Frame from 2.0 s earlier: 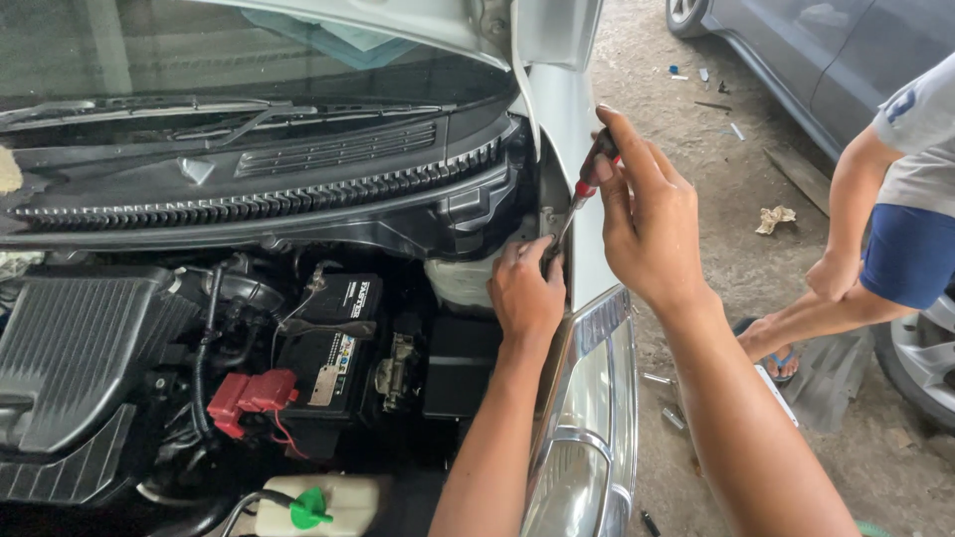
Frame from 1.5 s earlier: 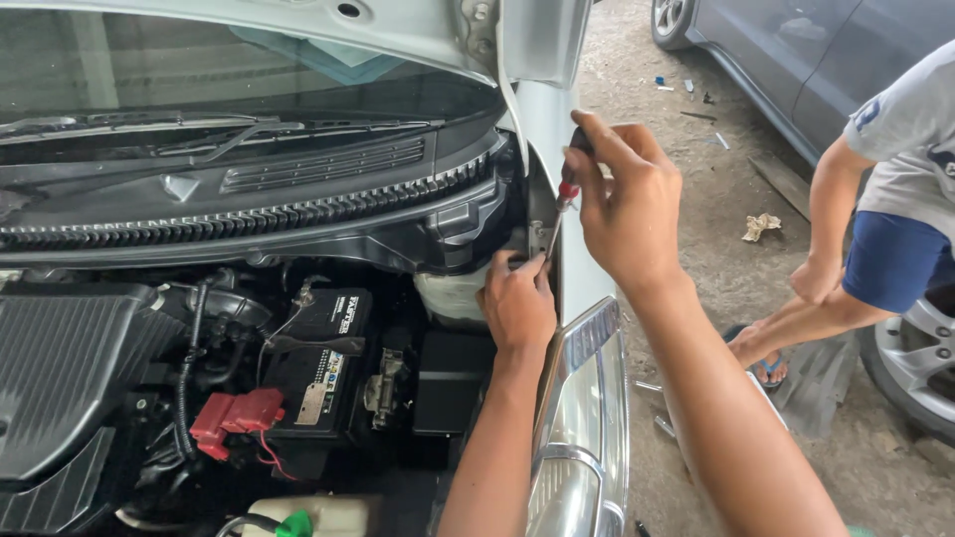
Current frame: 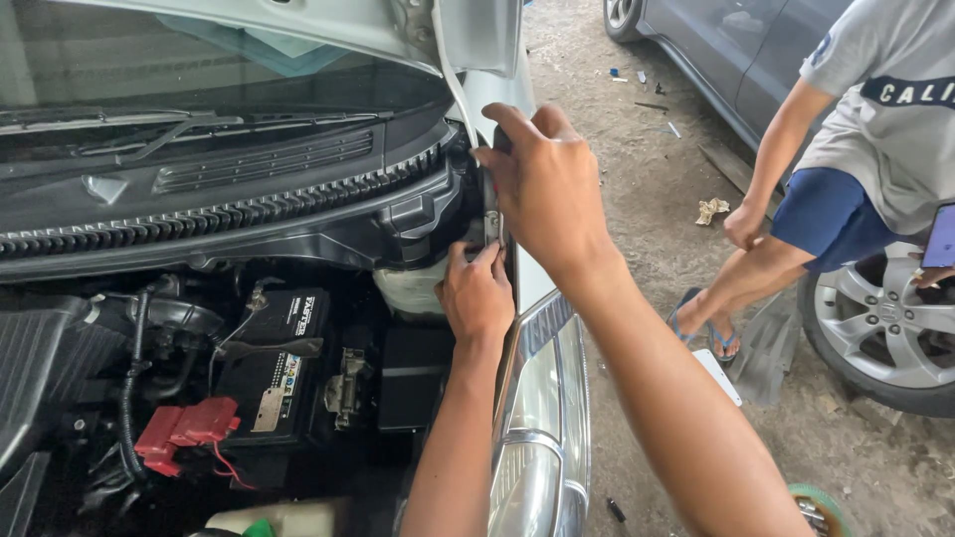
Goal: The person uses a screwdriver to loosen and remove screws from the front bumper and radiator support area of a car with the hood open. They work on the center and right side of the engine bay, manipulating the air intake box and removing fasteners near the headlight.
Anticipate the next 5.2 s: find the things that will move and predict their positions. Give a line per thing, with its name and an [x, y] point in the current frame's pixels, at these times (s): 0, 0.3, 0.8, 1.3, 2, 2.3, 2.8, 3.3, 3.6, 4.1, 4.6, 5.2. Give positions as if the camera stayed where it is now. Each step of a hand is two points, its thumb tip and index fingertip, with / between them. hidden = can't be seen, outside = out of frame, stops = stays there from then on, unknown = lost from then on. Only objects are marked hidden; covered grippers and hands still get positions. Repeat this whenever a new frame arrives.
red and black handled screwdriver: [500, 182] [486, 190] [493, 187] [527, 153] [510, 156] [508, 157] [508, 153] [492, 157] [492, 151] [489, 149] [490, 149] [499, 150]
left hand: [497, 259]/[502, 243] [503, 256]/[499, 245] [497, 259]/[499, 245] [500, 256]/[488, 231] [500, 218]/[497, 212] stops
right hand: [482, 151]/[489, 112] [494, 143]/[484, 109] [476, 142]/[470, 116] [544, 128]/[533, 80] [523, 129]/[522, 84] [520, 133]/[516, 88] [525, 115]/[520, 70] [484, 120]/[487, 87] [493, 110]/[484, 74] [481, 108]/[476, 72] [482, 108]/[473, 79] [504, 103]/[493, 66]

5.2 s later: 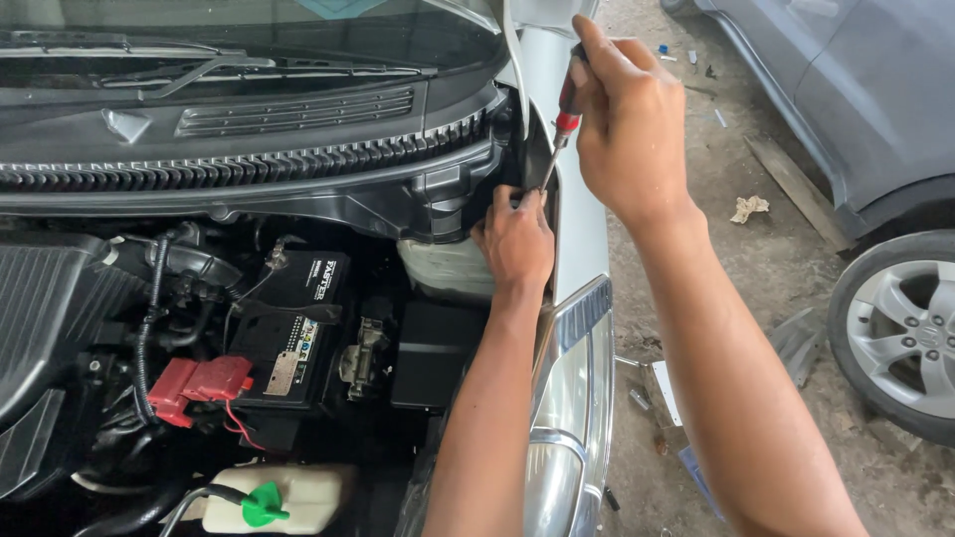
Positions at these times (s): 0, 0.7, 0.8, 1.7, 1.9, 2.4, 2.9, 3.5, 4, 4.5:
right hand: [582, 70]/[576, 23] [595, 63]/[594, 18] [587, 69]/[575, 29] [569, 74]/[573, 48] [580, 60]/[589, 27] [576, 81]/[563, 34] [549, 82]/[556, 60] [544, 86]/[543, 65] [542, 87]/[549, 56] [549, 87]/[541, 65]

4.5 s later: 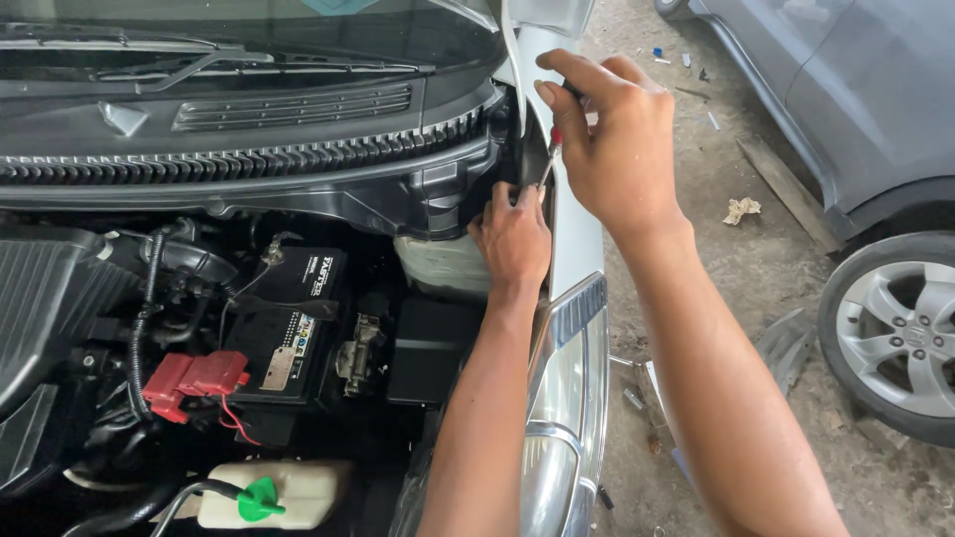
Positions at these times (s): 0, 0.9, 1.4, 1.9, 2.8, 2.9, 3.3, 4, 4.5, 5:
red and black handled screwdriver: [557, 136] [558, 141] [561, 143] [566, 142] [567, 142] [570, 140] [573, 141] [416, 372] outside outside
left hand: [536, 195]/[536, 200] [538, 198]/[535, 201] [536, 196]/[537, 200] [539, 198]/[539, 201] [540, 197]/[537, 201] [541, 196]/[539, 199] [543, 200]/[540, 199] [293, 453]/[277, 441] outside outside
right hand: [546, 83]/[539, 62] [559, 98]/[555, 45] [564, 89]/[583, 28] [563, 89]/[579, 31] [573, 109]/[583, 44] [572, 108]/[574, 86] [564, 101]/[593, 96] [441, 396]/[433, 374] outside outside

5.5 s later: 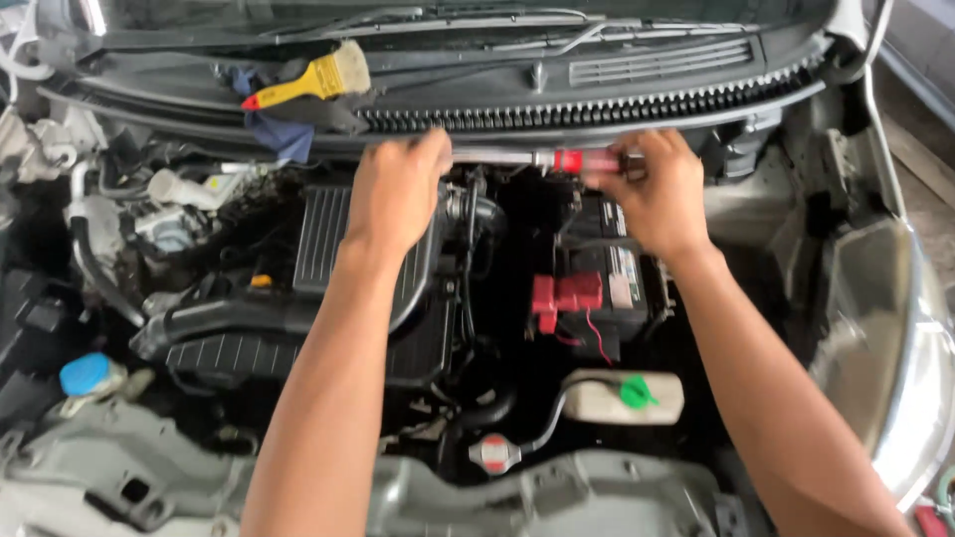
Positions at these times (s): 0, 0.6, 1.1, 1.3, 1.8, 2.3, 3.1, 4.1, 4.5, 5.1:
red and black handled screwdriver: [561, 160] [533, 122] stops
left hand: [446, 163]/[441, 156] [434, 119]/[436, 123] [385, 251]/[379, 223] [379, 278]/[367, 243] stops
right hand: [586, 181]/[615, 155] [565, 116]/[575, 99] [435, 312]/[434, 302] [437, 293]/[436, 283] [456, 205]/[466, 184] [472, 211]/[469, 181] [469, 207]/[463, 190] [456, 194]/[459, 171] [496, 210]/[500, 209] [477, 233]/[479, 238]

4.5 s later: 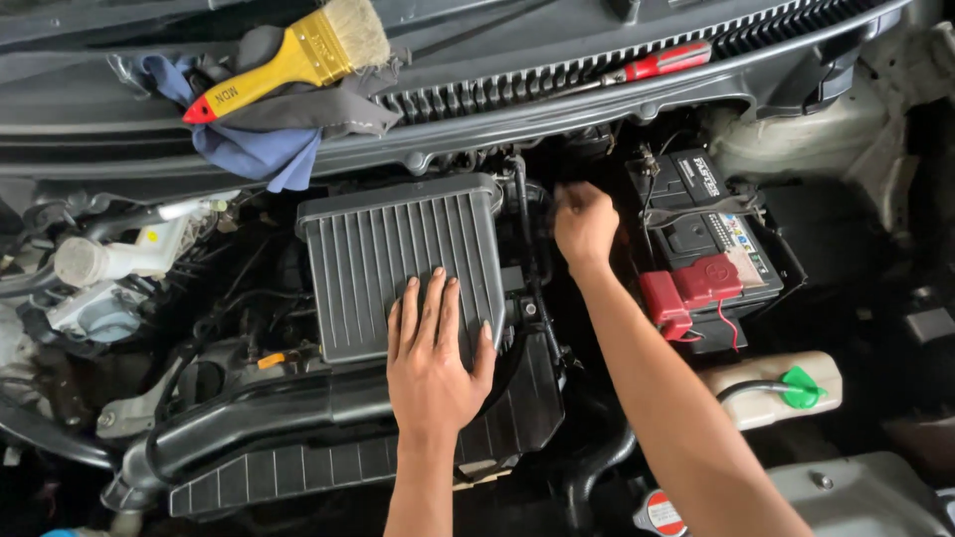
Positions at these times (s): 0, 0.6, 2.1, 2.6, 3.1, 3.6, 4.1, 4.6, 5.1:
right hand: [561, 193]/[562, 190] [534, 226]/[535, 230] [529, 265]/[536, 269] [539, 274]/[545, 280] [551, 329]/[547, 318] [569, 361]/[557, 351] [568, 366]/[559, 355] [564, 384]/[566, 343] [559, 388]/[565, 330]

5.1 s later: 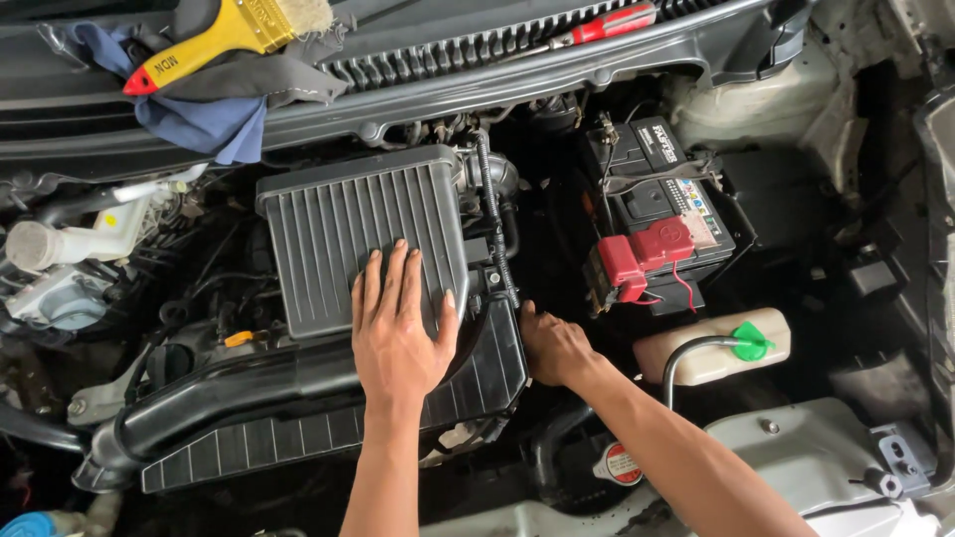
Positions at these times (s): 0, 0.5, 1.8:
right hand: [523, 357]/[529, 301] [529, 356]/[529, 313] [612, 162]/[628, 170]

